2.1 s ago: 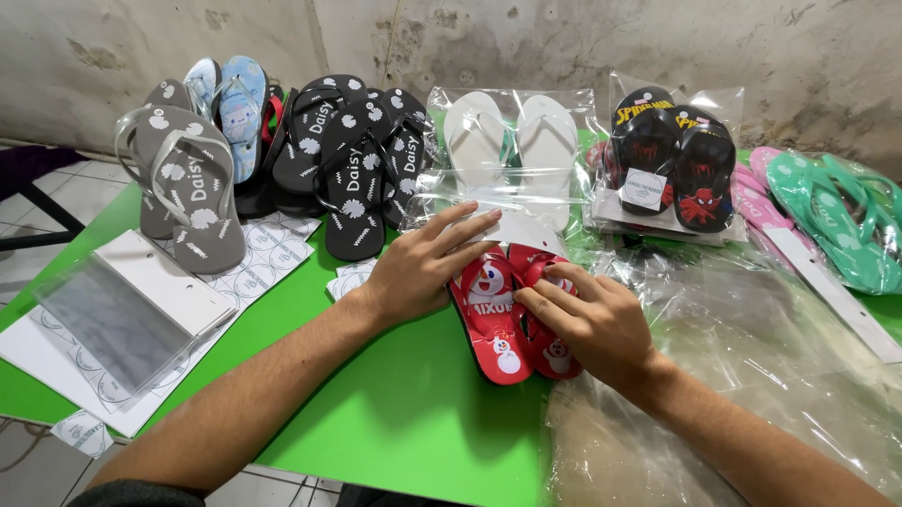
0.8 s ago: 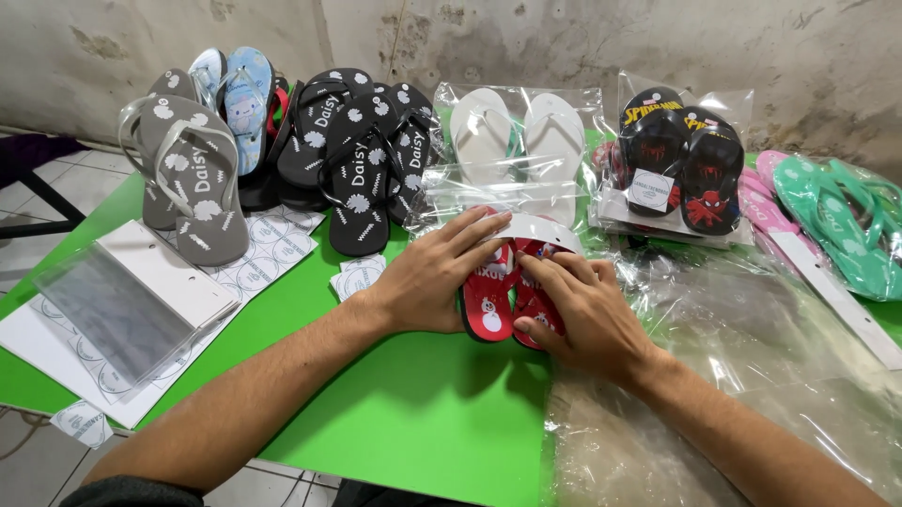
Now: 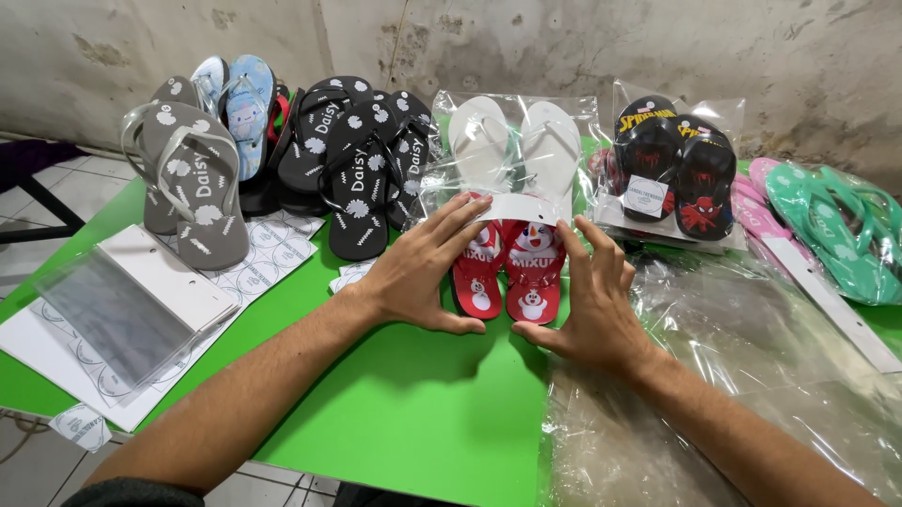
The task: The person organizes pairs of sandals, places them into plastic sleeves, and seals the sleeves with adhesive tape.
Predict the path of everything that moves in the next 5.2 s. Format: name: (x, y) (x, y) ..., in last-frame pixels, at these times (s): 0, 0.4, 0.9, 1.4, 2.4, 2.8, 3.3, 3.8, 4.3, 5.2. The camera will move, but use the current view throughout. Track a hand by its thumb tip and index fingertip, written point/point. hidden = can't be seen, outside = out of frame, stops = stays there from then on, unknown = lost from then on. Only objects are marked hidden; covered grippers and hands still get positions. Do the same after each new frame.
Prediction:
pair of red Mixue sandals: (507, 268) (506, 269) (506, 267) (502, 264) (507, 251) (507, 249) (509, 238) (510, 237) (512, 238) (509, 211)
left hand: (489, 331)/(494, 217) (485, 330)/(494, 218) (479, 334)/(495, 232) (474, 327)/(492, 229) (479, 313)/(494, 232) (482, 304)/(494, 235) (483, 286)/(499, 250) (482, 291)/(500, 251) (485, 288)/(498, 248) (466, 267)/(477, 276)
right hand: (519, 328)/(562, 221) (515, 339)/(558, 218) (516, 341)/(557, 221) (519, 330)/(562, 226) (523, 323)/(568, 225) (520, 318)/(563, 220) (523, 314)/(573, 217) (524, 320)/(577, 210) (525, 313)/(576, 205) (542, 288)/(575, 247)

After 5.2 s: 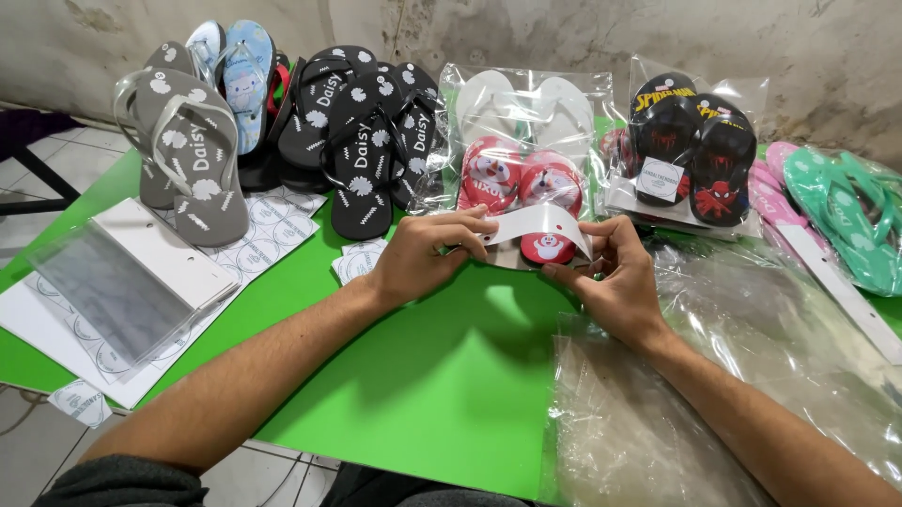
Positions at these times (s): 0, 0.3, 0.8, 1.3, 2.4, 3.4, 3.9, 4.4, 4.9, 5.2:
pair of red Mixue sandals: (519, 190) (517, 186) (518, 195) (520, 192) (523, 183) (512, 204) (520, 204) stops
clear plastic sleeve with white header: (519, 194) (517, 193) (517, 205) (518, 199) (518, 201) (508, 226) (517, 226) stops
left hand: (473, 247)/(484, 257) (479, 246)/(481, 197) (479, 258)/(468, 185) (476, 250)/(466, 198) (480, 257)/(462, 217) (472, 253)/(443, 194) (509, 311)/(494, 182) (487, 282)/(471, 249) (508, 284)/(490, 286) (511, 290)/(492, 292)
right hand: (549, 271)/(585, 229) (548, 274)/(592, 215) (545, 276)/(574, 207) (545, 272)/(573, 223) (553, 265)/(577, 243) (566, 262)/(579, 236) (565, 259)/(577, 237) (534, 349)/(517, 340) (515, 341)/(506, 308) (512, 342)/(504, 303)

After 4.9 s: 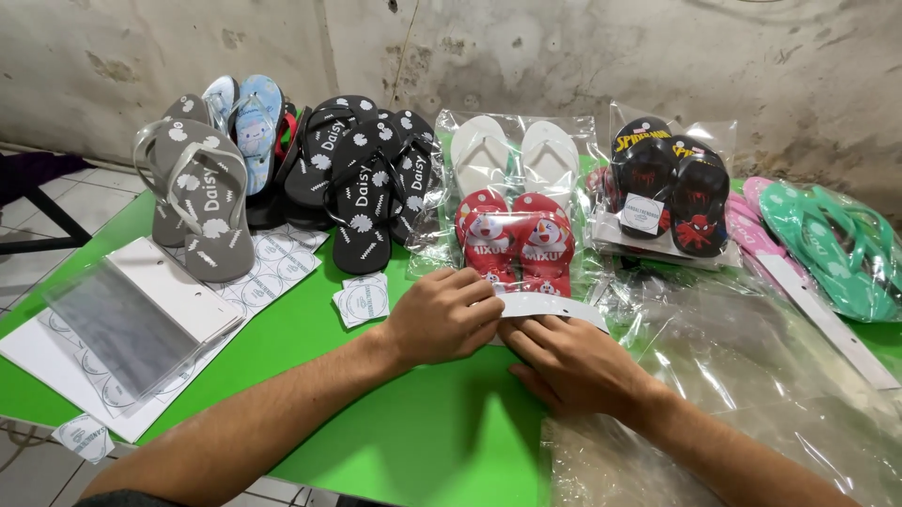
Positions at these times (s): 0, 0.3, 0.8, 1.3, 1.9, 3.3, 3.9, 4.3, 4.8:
small white logo label: hidden hidden hidden hidden (365, 296) (368, 305) (406, 284) (477, 315) (489, 321)
left hand: (503, 312)/(486, 314) (506, 317)/(488, 319) (510, 325)/(499, 321) (516, 324)/(497, 329) (512, 334)/(496, 323) (389, 325)/(373, 291) (432, 281)/(417, 288) (478, 299)/(480, 305) (489, 314)/(482, 290)
right hand: (511, 367)/(502, 335) (509, 369)/(500, 331) (512, 368)/(502, 329) (510, 363)/(505, 333) (517, 366)/(506, 349) (528, 381)/(509, 370) (526, 378)/(506, 367) (526, 365)/(511, 349) (524, 364)/(497, 338)

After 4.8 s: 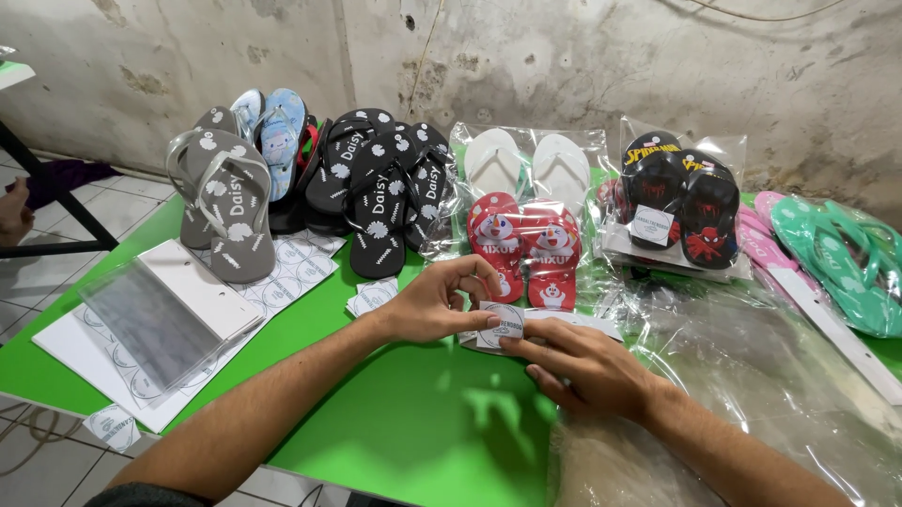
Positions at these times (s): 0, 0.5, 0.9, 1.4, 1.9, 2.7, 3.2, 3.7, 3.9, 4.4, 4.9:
small white logo label: (500, 325) (499, 333) (501, 340) (502, 332) (505, 293) (496, 301) (504, 279) (503, 281) stops
left hand: (500, 320)/(493, 296) (472, 340)/(484, 319) (466, 340)/(485, 322) (480, 323)/(490, 310) (490, 337)/(499, 338) (492, 346)/(503, 348) (494, 348)/(505, 349) (495, 348)/(503, 350) (495, 349)/(503, 350) (486, 345)/(505, 342) (474, 298)/(459, 290)
right hand: (534, 369)/(508, 344) (553, 366)/(516, 348) (541, 365)/(517, 357) (531, 352)/(507, 338) (520, 350)/(515, 334) (511, 342)/(513, 335) (519, 341)/(515, 316) (515, 346)/(506, 294) (515, 347)/(509, 291) (519, 364)/(508, 310) (586, 297)/(587, 334)

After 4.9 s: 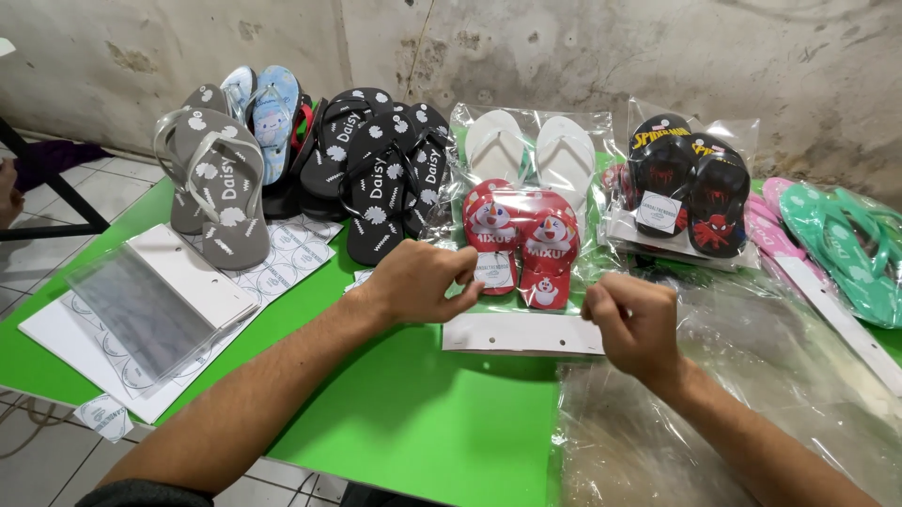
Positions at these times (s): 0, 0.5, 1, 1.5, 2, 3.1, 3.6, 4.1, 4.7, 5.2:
pair of red Mixue sandals: (520, 242) (520, 242) (524, 237) (519, 238) (523, 233) (533, 224) (534, 232) stops
clear plastic sleeve with white header: (521, 265) (523, 264) (527, 257) (518, 260) (521, 254) (532, 229) (533, 236) (535, 237) stops
small white logo label: (492, 270) (491, 269) (495, 258) (488, 258) (494, 250) (506, 233) (507, 249) (511, 250) (515, 257) (522, 264)
left hand: (474, 287)/(458, 278) (456, 274)/(446, 257) (453, 256)/(446, 236) (455, 254)/(445, 236) (457, 249)/(446, 233) (475, 267)/(459, 193) (459, 282)/(475, 217) (479, 270)/(465, 275) (492, 293)/(482, 299) (501, 299)/(487, 304)
right hand: (589, 286)/(589, 324) (596, 272)/(598, 267) (604, 264)/(607, 253) (570, 290)/(583, 265) (559, 304)/(597, 261) (567, 281)/(612, 235) (575, 285)/(601, 249) (578, 282)/(620, 237) (613, 261)/(599, 251) (586, 271)/(576, 272)

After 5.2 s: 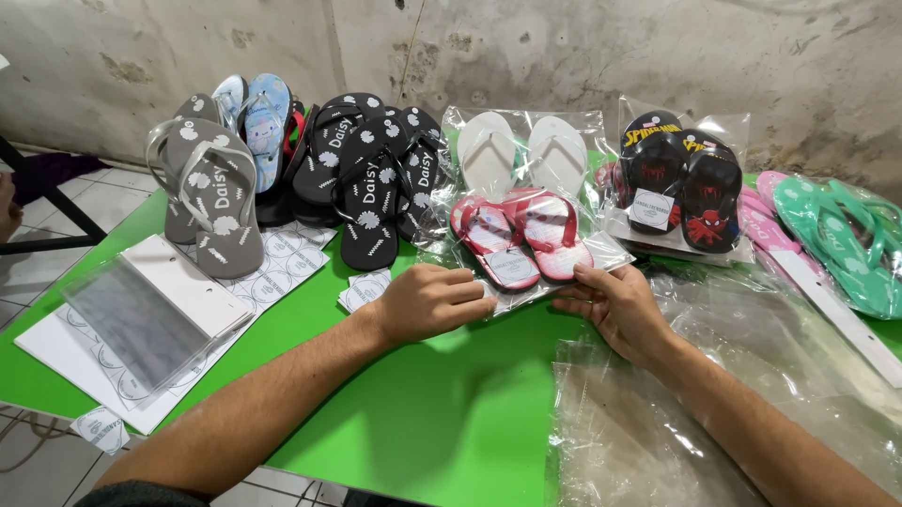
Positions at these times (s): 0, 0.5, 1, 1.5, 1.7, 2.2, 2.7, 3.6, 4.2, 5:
pair of red Mixue sandals: (520, 238) (523, 232) (682, 133) (884, 180) (853, 209) (854, 210) (819, 197) (841, 210) stops
clear plastic sleeve with white header: (523, 245) (526, 240) (682, 148) (881, 186) (853, 218) (853, 220) (816, 204) (839, 219) stops
small white logo label: (512, 266) (517, 263) (682, 174) (866, 196) (839, 220) (847, 235) stops
right hand: (578, 270)/(570, 272) (587, 265)/(578, 267) (746, 192)/(744, 195) outside outside outside (850, 212)/(856, 209) (603, 301)/(606, 300) (594, 293)/(592, 291) (755, 208)/(755, 205)

